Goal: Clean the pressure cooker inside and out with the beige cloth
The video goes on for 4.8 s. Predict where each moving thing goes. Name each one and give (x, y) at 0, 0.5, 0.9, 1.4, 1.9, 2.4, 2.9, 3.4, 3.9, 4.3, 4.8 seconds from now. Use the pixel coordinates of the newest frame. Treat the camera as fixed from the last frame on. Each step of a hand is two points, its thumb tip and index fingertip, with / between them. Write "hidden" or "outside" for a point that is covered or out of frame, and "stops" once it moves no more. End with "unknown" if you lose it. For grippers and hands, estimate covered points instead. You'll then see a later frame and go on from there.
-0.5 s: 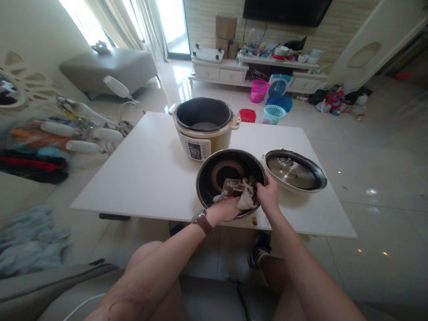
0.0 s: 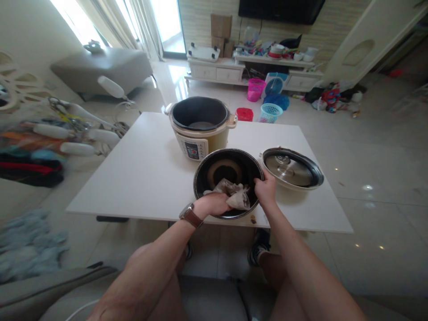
beige cloth: (231, 193) (236, 193) (217, 170) (230, 188) (234, 190) (236, 192) (235, 188) (236, 193) (234, 188) (236, 194) (233, 190)
left hand: (235, 208)/(232, 209) (240, 207)/(239, 206) (217, 166)/(218, 163) (230, 203)/(241, 194) (241, 204)/(245, 204) (240, 206)/(244, 206) (241, 204)/(249, 198) (236, 208)/(241, 206) (240, 203)/(245, 197) (235, 208)/(241, 208) (237, 205)/(243, 201)

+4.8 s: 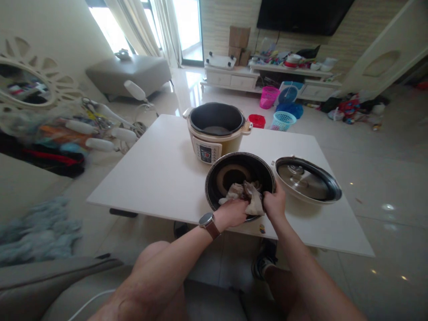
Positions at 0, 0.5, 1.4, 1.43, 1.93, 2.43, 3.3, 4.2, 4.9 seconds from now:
beige cloth: (243, 196) (242, 191) (239, 180) (237, 177) (237, 195) (238, 176) hidden (238, 196) (244, 199)
right hand: (265, 192)/(264, 177) (266, 190)/(263, 177) (266, 192)/(261, 176) (265, 192)/(261, 176) (266, 191)/(261, 176) (264, 191)/(258, 175) (269, 188)/(260, 173) (262, 194)/(259, 178) (273, 183)/(267, 170)

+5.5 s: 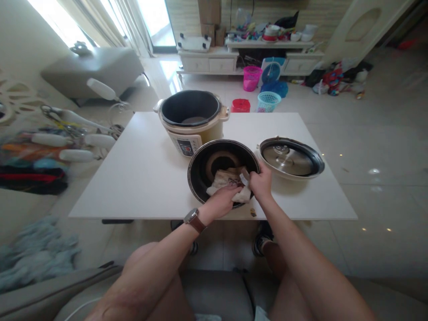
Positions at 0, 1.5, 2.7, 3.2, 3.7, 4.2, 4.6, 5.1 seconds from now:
beige cloth: (229, 184) (235, 188) (229, 169) (228, 178) (219, 169) (227, 189) (229, 191) (229, 192)
left hand: (231, 199)/(245, 189) (233, 202)/(248, 195) (222, 172)/(226, 166) (226, 192)/(241, 184) (217, 182)/(227, 171) (228, 195)/(233, 198) (226, 199)/(228, 200) (225, 201)/(226, 199)
right hand: (251, 173)/(246, 161) (259, 167)/(250, 155) (254, 170)/(246, 158) (253, 169)/(245, 158) (248, 171)/(240, 158) (253, 171)/(246, 164) (253, 170)/(250, 167) (252, 170)/(251, 169)

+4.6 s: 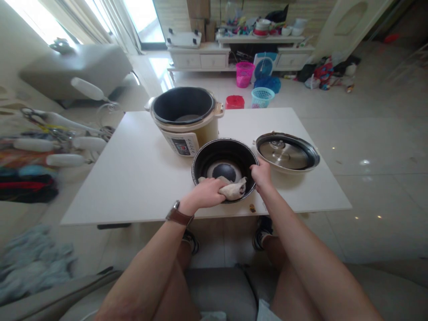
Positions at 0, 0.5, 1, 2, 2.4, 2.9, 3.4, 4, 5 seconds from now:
gold inner pot with black interior: (225, 170) (225, 171) (227, 185) (226, 176) (229, 173) (230, 173) (230, 171) (235, 173) (234, 170)
beige cloth: (227, 188) (228, 189) (212, 167) (166, 139) (212, 154) (215, 159) (202, 151) (215, 158) (201, 151)
left hand: (224, 197)/(226, 197) (223, 199)/(225, 196) (217, 192)/(220, 169) (168, 150)/(169, 142) (222, 174)/(216, 159) (217, 179)/(230, 167) (206, 160)/(206, 150) (220, 175)/(225, 162) (204, 156)/(206, 153)
right hand: (251, 166)/(247, 163) (250, 166)/(249, 165) (252, 154)/(246, 159) (248, 148)/(256, 164) (252, 145)/(257, 163) (253, 146)/(256, 164) (255, 147)/(257, 164) (257, 145)/(258, 155) (256, 147)/(263, 163)

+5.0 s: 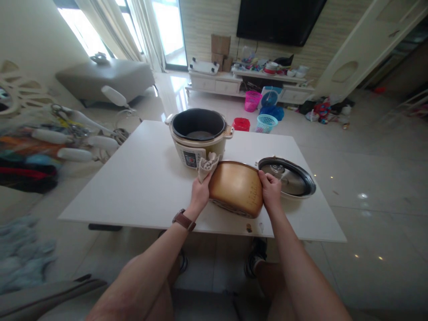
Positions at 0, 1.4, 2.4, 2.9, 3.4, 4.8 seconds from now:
beige cloth: (208, 166) (210, 168) (202, 168) (206, 164) (208, 167) (216, 169)
left hand: (211, 171)/(212, 168) (214, 173)/(215, 171) (207, 171)/(209, 170) (209, 171)/(209, 167) (212, 171)/(213, 169) (220, 180)/(221, 171)

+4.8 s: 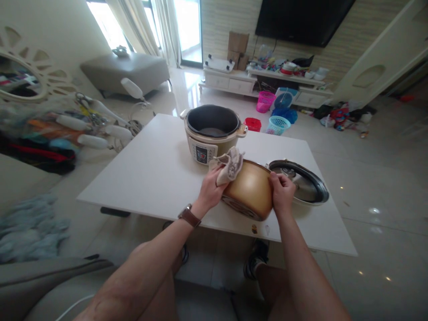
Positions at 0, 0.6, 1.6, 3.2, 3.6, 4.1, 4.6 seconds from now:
beige cloth: (228, 166) (212, 169) (216, 163) (212, 167) (228, 166) (212, 167) (220, 164)
left hand: (231, 177)/(232, 169) (216, 168)/(219, 168) (220, 167)/(222, 165) (217, 167)/(218, 167) (232, 180)/(233, 169) (216, 167)/(218, 166) (224, 170)/(226, 166)
right hand: (272, 172)/(271, 182) (276, 176)/(273, 188) (274, 177)/(273, 191) (274, 174)/(271, 183) (270, 174)/(274, 189) (273, 175)/(272, 188) (273, 173)/(272, 184)

